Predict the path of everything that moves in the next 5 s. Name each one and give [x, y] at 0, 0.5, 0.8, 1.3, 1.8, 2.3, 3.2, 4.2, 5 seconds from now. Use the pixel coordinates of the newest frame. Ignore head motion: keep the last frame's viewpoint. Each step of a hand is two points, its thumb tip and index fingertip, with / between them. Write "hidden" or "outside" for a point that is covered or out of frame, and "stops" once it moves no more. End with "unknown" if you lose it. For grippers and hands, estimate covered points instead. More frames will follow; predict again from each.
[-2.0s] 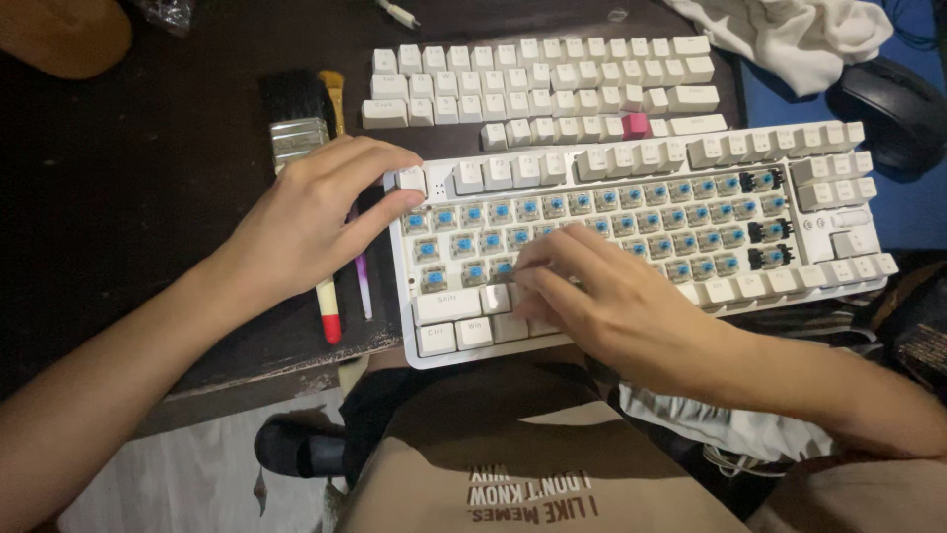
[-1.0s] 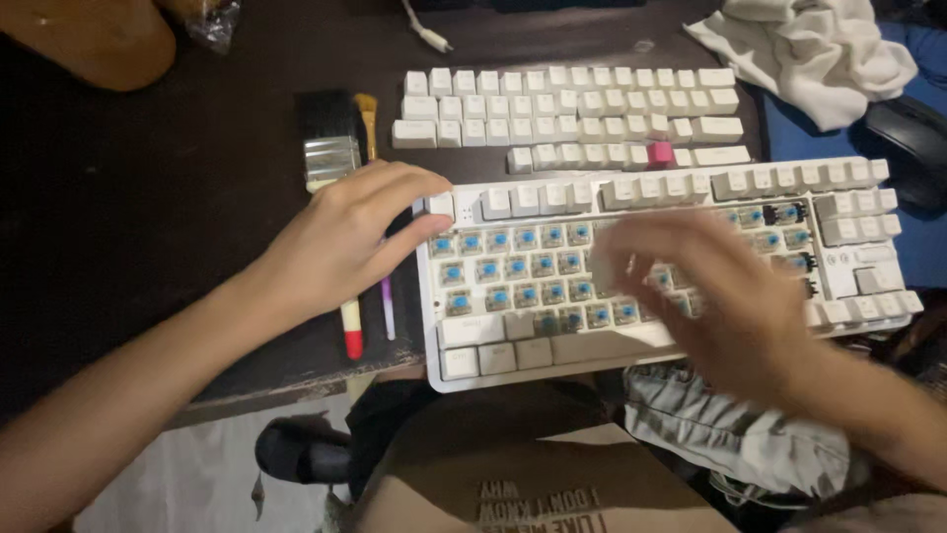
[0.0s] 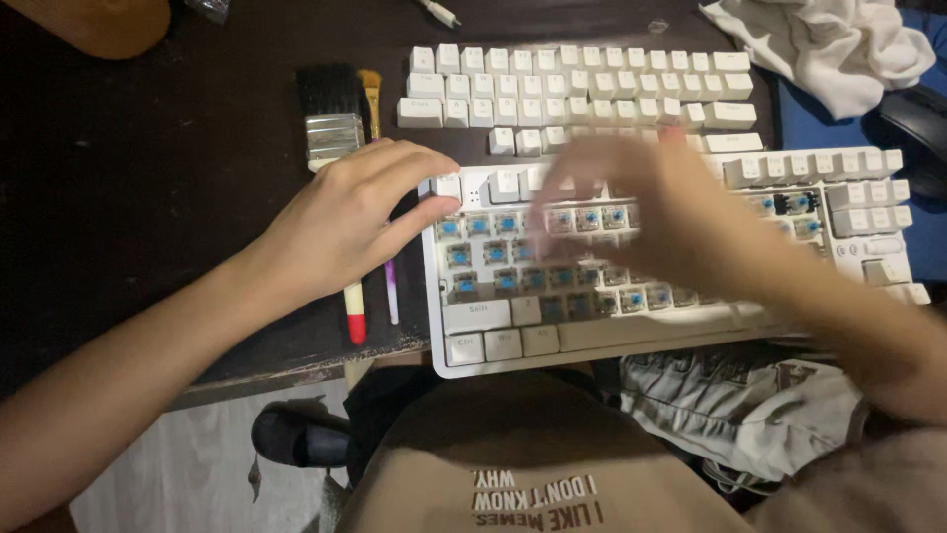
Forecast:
white mechanical keyboard: [673, 261] [673, 261] [673, 261] [673, 261] [673, 261] [673, 261] [673, 261] [673, 261] [642, 247]
small white keycap: [525, 311] [524, 308] [519, 307] [479, 101] [468, 139] stops
wide white Shift keycap: [476, 315] [476, 315] [476, 315] [476, 315] [476, 315] [464, 315] [503, 236] [431, 136] [431, 136]
left hand: [453, 213]/[450, 174] [455, 209]/[451, 177] [451, 213]/[448, 179] [447, 211]/[438, 177] [449, 208]/[439, 172] [450, 210]/[446, 172] [445, 206]/[441, 169] [451, 237]/[428, 178] [482, 334]/[519, 314]
right hand: [526, 236]/[528, 219] [532, 334]/[524, 292] [534, 333]/[529, 298] [483, 117]/[479, 88] [475, 148]/[488, 135] [475, 353]/[455, 300] [506, 263]/[491, 249] [498, 125]/[513, 102] [805, 332]/[844, 269]

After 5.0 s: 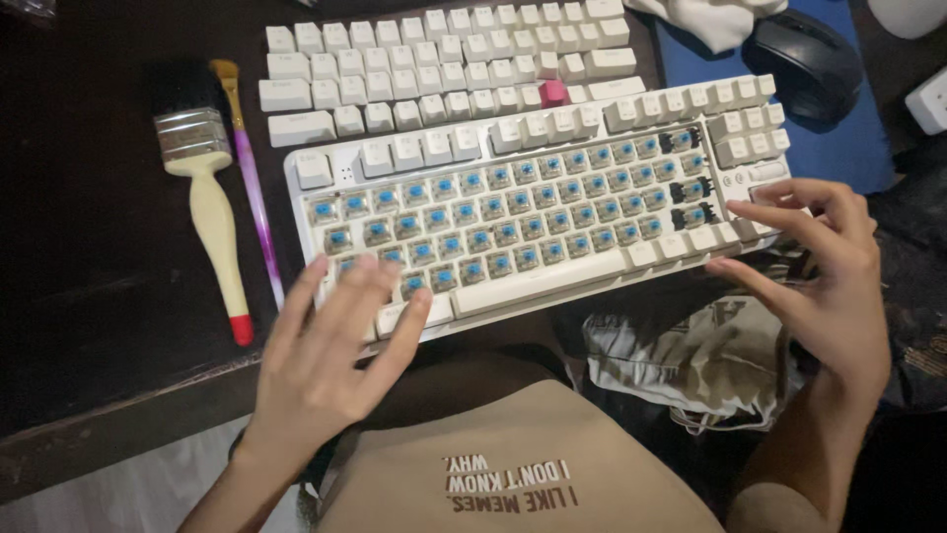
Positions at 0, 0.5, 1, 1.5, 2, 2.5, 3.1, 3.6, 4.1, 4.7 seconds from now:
white mechanical keyboard: [547, 212] [566, 212] [544, 227] [542, 229] [552, 224] [552, 226] [532, 209] [524, 218] [515, 213] [516, 212]
left hand: [398, 319]/[427, 294] [407, 318]/[419, 297] [402, 383]/[348, 289] [478, 342]/[510, 296] [667, 283]/[664, 268] [648, 269]/[642, 267] [623, 272]/[660, 240] [432, 343]/[272, 209] [420, 330]/[235, 210] [421, 329]/[234, 219]
right hand: [718, 277]/[744, 212] [806, 173]/[799, 164] [846, 186]/[816, 176] [857, 166]/[885, 155] [883, 114]/[911, 118] [898, 103]/[910, 110] [899, 100]/[895, 128] [769, 203]/[770, 200] [789, 185]/[768, 170] [794, 176]/[767, 160]

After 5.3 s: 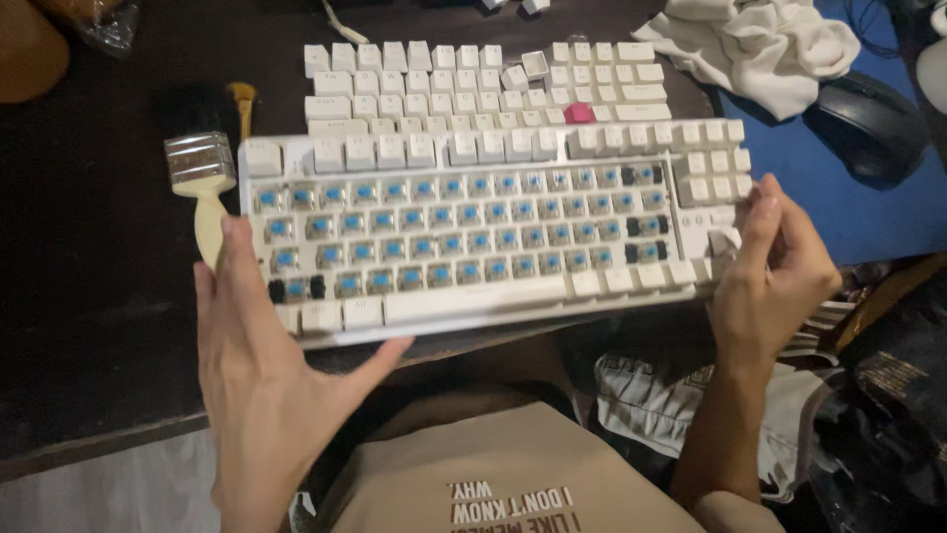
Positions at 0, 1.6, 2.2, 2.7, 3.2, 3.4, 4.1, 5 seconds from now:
small white keycap: [534, 65] hidden [548, 44] [537, 68] [534, 68] [535, 79] stops
small white keycap: [536, 4] [536, 4] [536, 4] [536, 4] [536, 4] [536, 4] [538, 19] [540, 34]
left hand: [404, 336]/[226, 229] outside/[551, 22] [534, 33]/[531, 30] [399, 11]/[387, 45] [392, 18]/[383, 49] [396, 18]/[380, 52] [478, 25]/[464, 32] outside/[465, 5]
right hand: [773, 205]/[768, 180] [592, 9]/[588, 4] [569, 55]/[571, 32] [552, 80]/[545, 37] [547, 77]/[543, 41] [553, 67]/[549, 40] [559, 18]/[544, 16] [555, 35]/[556, 18]

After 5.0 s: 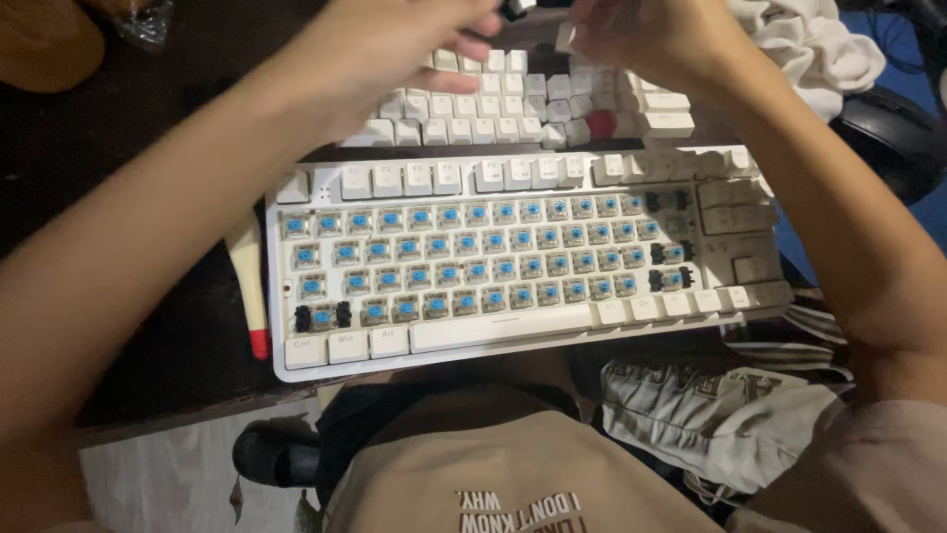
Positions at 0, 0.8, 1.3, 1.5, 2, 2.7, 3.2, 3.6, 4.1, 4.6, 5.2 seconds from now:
small white keycap: [567, 38] [552, 48] [565, 22] [570, 50] [560, 112] [572, 92] [581, 84] [580, 30] [563, 50] hidden hidden
left hand: outside/[494, 8] [389, 27]/[400, 17] [478, 127]/[490, 104] [512, 101]/[525, 74] [540, 100]/[539, 54] [554, 92]/[553, 28] [561, 67]/outside [476, 72]/[485, 16] [324, 84]/[349, 45] [342, 111]/[365, 88] [394, 201]/[395, 178]
right hand: [583, 40]/[584, 23] [560, 46]/[561, 41] [587, 12]/[572, 21] [591, 48]/[587, 27] [570, 125]/[578, 87] [552, 103]/[589, 79] [600, 99]/[582, 54] [584, 37]/[588, 16] [563, 42]/[566, 21] [530, 2]/outside [540, 21]/[543, 3]

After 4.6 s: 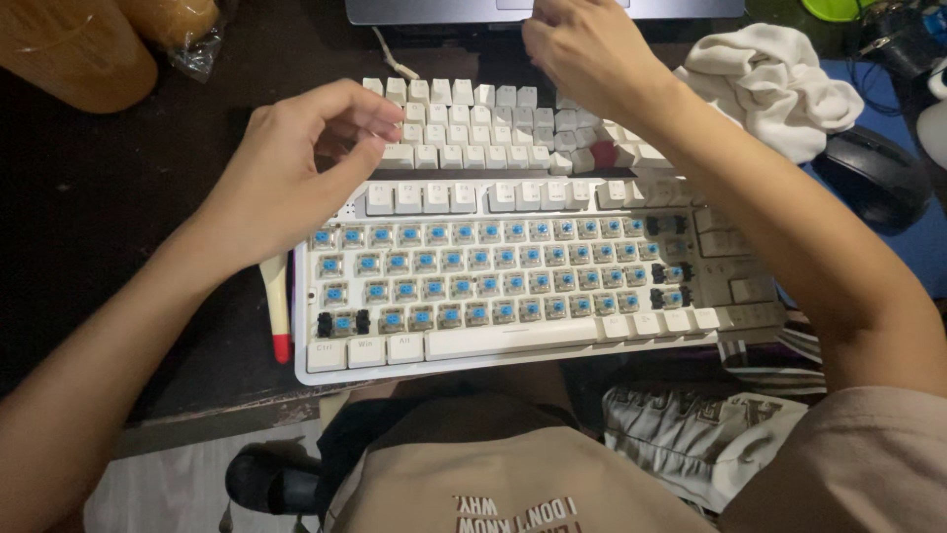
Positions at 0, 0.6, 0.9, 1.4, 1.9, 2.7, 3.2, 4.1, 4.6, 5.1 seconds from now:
small white keycap: [540, 50] [540, 53] [538, 62] [549, 228] [535, 255] [552, 80] [547, 88] stops
left hand: [375, 142]/[396, 122] [419, 223]/[419, 203] [419, 221]/[419, 197] [520, 279]/[537, 207] [528, 285]/[511, 242] [436, 172]/[421, 146] [373, 145]/[370, 137] [343, 102]/[356, 150] [341, 103]/[352, 159] [354, 118]/[360, 154]
right hand: [541, 51]/[549, 43] [549, 68]/[552, 52] [550, 63]/[556, 62] [566, 218]/[558, 226] [537, 287]/[536, 242] [550, 86]/[561, 67] [576, 115]/[576, 78] [347, 395]/[347, 354] [347, 380]/[342, 344] [340, 393]/[345, 344]

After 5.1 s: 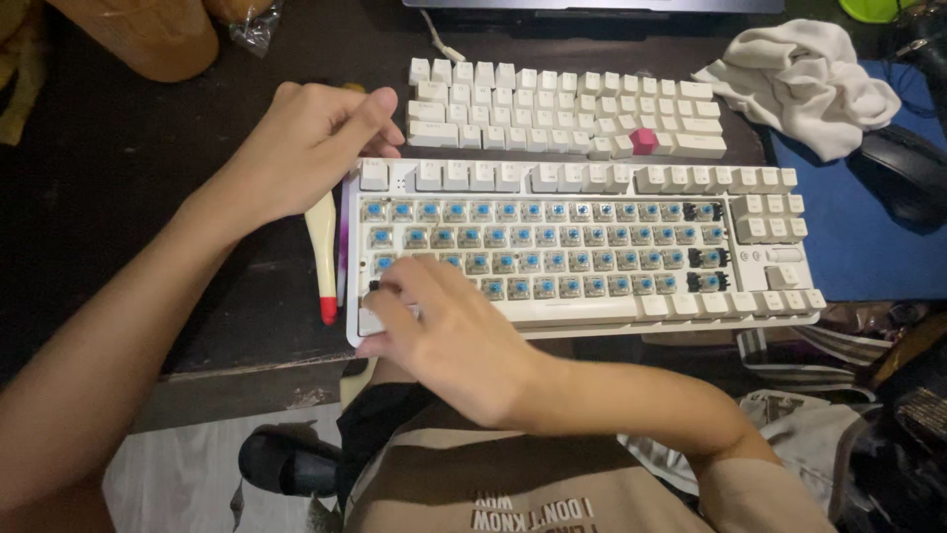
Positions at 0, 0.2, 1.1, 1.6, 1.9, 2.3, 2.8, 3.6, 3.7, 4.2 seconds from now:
white mechanical keyboard: [580, 250] [580, 250] [580, 250] [580, 250] [580, 250] [580, 250] [580, 250] [586, 270] stops
white Ctrl keycap: [371, 321] [376, 316] [450, 168] [200, 125] [177, 110] [179, 138] stops
left hand: [396, 98]/[396, 136] [399, 109]/[390, 150] [442, 189]/[450, 150] [203, 130]/[184, 107] [171, 121]/[159, 82] [317, 216]/[319, 187] [242, 112]/[225, 81] [393, 242]/[338, 189] [390, 241]/[334, 184] [390, 233]/[330, 161]
right hand: [370, 355]/[378, 308] [372, 342]/[379, 306] [458, 190]/[470, 139] [560, 287]/[562, 244] [551, 343]/[549, 298] [499, 338]/[496, 292] [668, 234]/[686, 197] [849, 206]/[797, 196] stops

